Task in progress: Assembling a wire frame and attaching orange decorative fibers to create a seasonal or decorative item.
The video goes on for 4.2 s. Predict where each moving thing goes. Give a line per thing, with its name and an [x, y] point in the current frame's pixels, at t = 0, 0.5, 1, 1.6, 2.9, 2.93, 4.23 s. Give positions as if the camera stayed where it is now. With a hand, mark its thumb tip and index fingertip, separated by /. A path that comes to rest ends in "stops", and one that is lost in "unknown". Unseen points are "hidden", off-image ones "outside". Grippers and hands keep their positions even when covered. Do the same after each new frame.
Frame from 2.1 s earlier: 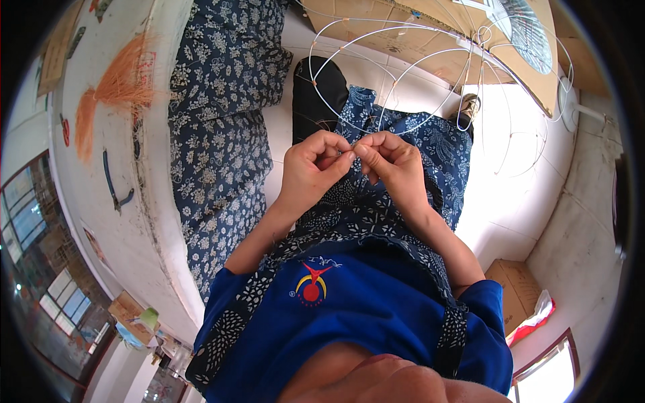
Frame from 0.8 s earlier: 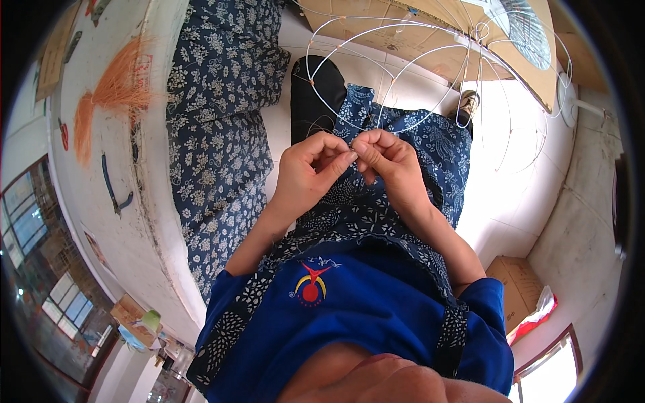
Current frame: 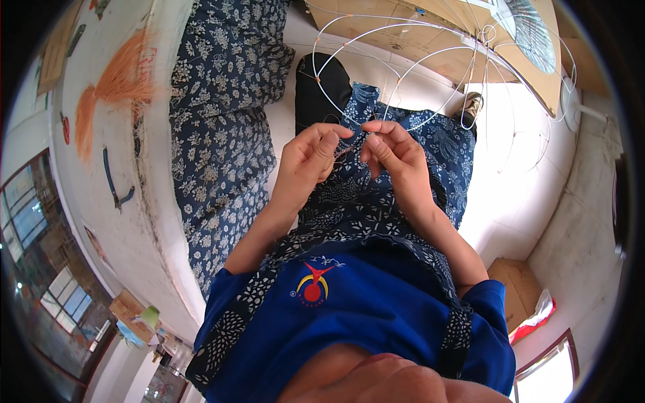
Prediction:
blue-handled cutting pliers: [117, 191] [117, 191] [117, 191] [117, 191] [338, 161] [338, 162] [329, 161]
thin orange fiber strand: [349, 146] [334, 148] [344, 145] [272, 149] [290, 151] [292, 151] [286, 158]
left hand: [338, 139]/[349, 140] [326, 138]/[331, 123] [338, 149]/[335, 137] [270, 153]/[269, 151] [286, 159]/[288, 157] [288, 159]/[290, 158] [284, 165]/[285, 164]
right hand: [371, 140]/[364, 129] [341, 169]/[338, 146] [351, 150]/[353, 145] [160, 157]/[121, 127] [357, 184]/[347, 154] [357, 184]/[347, 153] [351, 176]/[343, 157]

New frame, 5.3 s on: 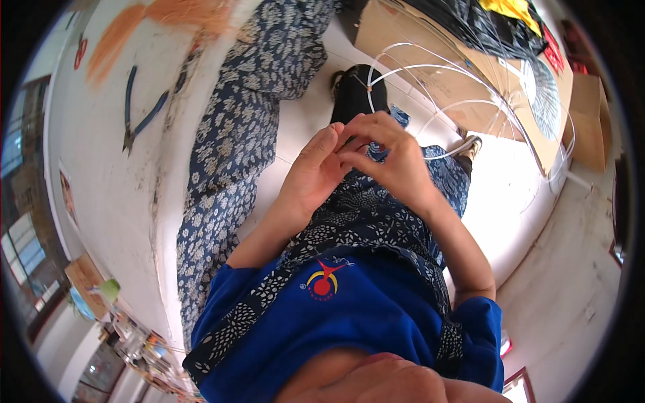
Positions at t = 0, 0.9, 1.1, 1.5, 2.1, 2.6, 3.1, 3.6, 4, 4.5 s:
thin orange fiber strand: [340, 143] [420, 154] [430, 149] [428, 150] [421, 152] [405, 161] [406, 154] [400, 156] [405, 149] [400, 154]
left hand: [326, 133]/[342, 128] [405, 128]/[404, 130] [419, 132]/[419, 131] [426, 142]/[427, 140] [418, 149]/[417, 148] [402, 160]/[398, 166] [400, 158]/[399, 157] [393, 158]/[391, 153] [397, 152]/[394, 149] [393, 158]/[390, 154]
right hand: [352, 151]/[353, 133] [452, 163]/[448, 162] [455, 160]/[449, 158] [432, 161]/[424, 161] [425, 162]/[424, 146] [411, 168]/[411, 158] [410, 158]/[411, 151] [408, 163]/[407, 152] [416, 152]/[403, 143] [411, 161]/[410, 148]

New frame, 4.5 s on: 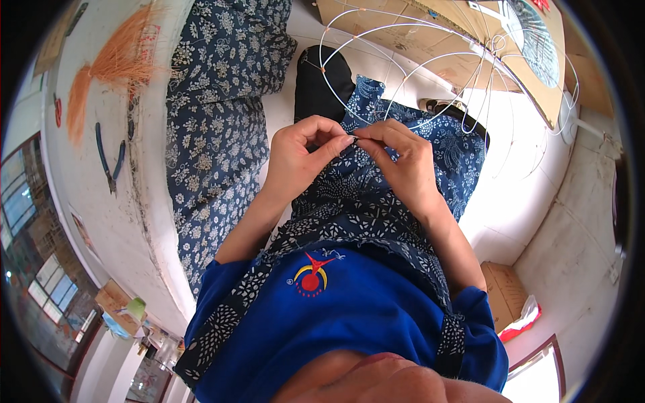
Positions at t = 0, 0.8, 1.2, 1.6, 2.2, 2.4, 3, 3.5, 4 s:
thin orange fiber strand: [355, 138] [356, 131] [345, 122] [354, 147] [354, 146] [354, 146] [349, 146] [327, 158] [208, 176]
left hand: [349, 144]/[345, 140] [358, 138]/[357, 134] [341, 130]/[338, 123] [348, 153]/[350, 145] [349, 152]/[349, 145] [349, 152]/[348, 145] [343, 147]/[343, 142] [320, 161]/[325, 155] [201, 180]/[206, 176]
right hand: [367, 144]/[363, 130] [365, 145]/[359, 123] [349, 173]/[357, 119] [363, 147]/[359, 144] [360, 145]/[359, 145] [361, 145]/[359, 145] [354, 159]/[349, 136] [337, 155]/[333, 151] [110, 172]/[85, 164]

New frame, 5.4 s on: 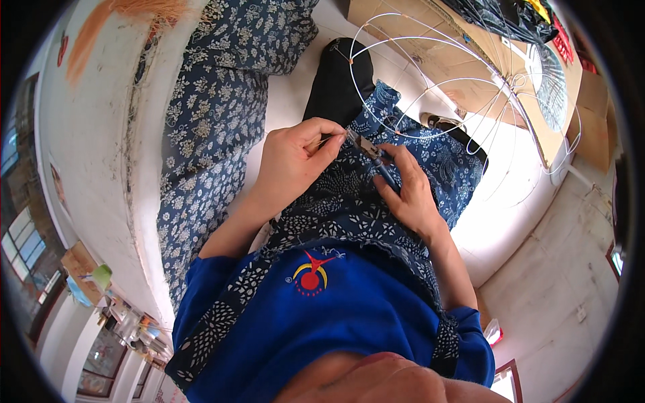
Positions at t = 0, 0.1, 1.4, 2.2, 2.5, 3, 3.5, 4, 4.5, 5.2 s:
blue-handled cutting pliers: [374, 156] [374, 156] [233, 97] [111, 115] stops
thin orange fiber strand: [346, 134] [346, 135] [297, 142] [332, 129] [369, 134] [388, 133] [387, 134] [386, 133] [404, 121] [386, 118]
left hand: [340, 141]/[338, 135] [340, 143]/[340, 136] [301, 144]/[304, 141] [321, 133]/[327, 130] [362, 138]/[365, 133] [374, 129]/[374, 129] [373, 127]/[373, 129] [375, 134]/[375, 135] [399, 125]/[402, 123] [369, 98]/[374, 97]
right hand: [382, 180]/[384, 149] [382, 178]/[384, 148] [253, 116]/[250, 84] [347, 137]/[336, 117] [379, 142]/[378, 132] [403, 141]/[393, 136] [397, 148]/[394, 139] [397, 140]/[397, 130] [411, 128]/[408, 118] [409, 137]/[406, 134]

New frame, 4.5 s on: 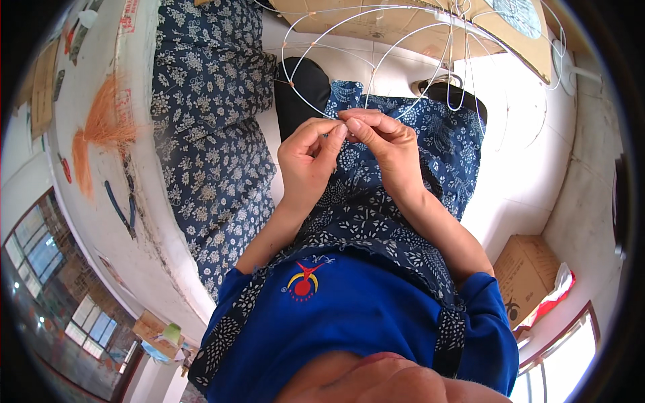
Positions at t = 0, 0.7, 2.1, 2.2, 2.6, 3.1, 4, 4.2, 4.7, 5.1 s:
thin orange fiber strand: [344, 124] [322, 132] [237, 127] [231, 133] hidden hidden hidden [358, 115] [334, 104] [389, 102]
left hand: [340, 131]/[344, 127] [295, 125]/[300, 121] [112, 182]/[117, 168] [106, 191]/[110, 176] [59, 276]/[55, 266] unknown
right hand: [353, 127]/[347, 118] [357, 136]/[353, 134] [497, 67]/[488, 64] [503, 67]/[496, 66] [543, 80]/[538, 77] [518, 72]/[504, 62] [433, 87]/[423, 87] [429, 95]/[420, 96] [442, 101]/[433, 98] [404, 94]/[391, 94]

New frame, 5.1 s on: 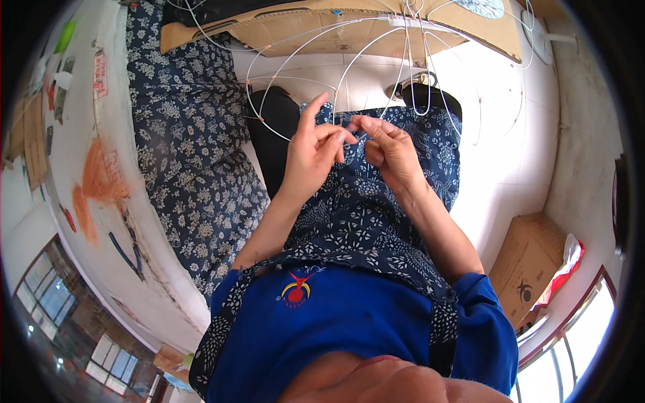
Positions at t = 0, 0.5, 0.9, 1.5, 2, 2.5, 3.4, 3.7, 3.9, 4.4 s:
thin orange fiber strand: [355, 133] [352, 141] [360, 134] [359, 70] [359, 50] [356, 39] [357, 25] [354, 19] [342, 19] [338, 20]
left hand: [341, 133]/[323, 98] [349, 148]/[335, 108] [346, 139]/[340, 117] [345, 53]/[345, 55] [355, 30]/[351, 33] [342, 15]/[338, 15] [338, 17]/[338, 21] [354, 43]/[344, 34] [357, 37]/[337, 23] [352, 32]/[344, 23]
right hand: [369, 122]/[357, 123] [361, 126]/[347, 125] [374, 116]/[364, 118] [375, 91]/[370, 88] [375, 63]/[377, 63] [374, 59]/[373, 64] [380, 34]/[379, 35] [376, 9]/[366, 6] [362, 5]/[354, 8] [354, 11]/[350, 13]

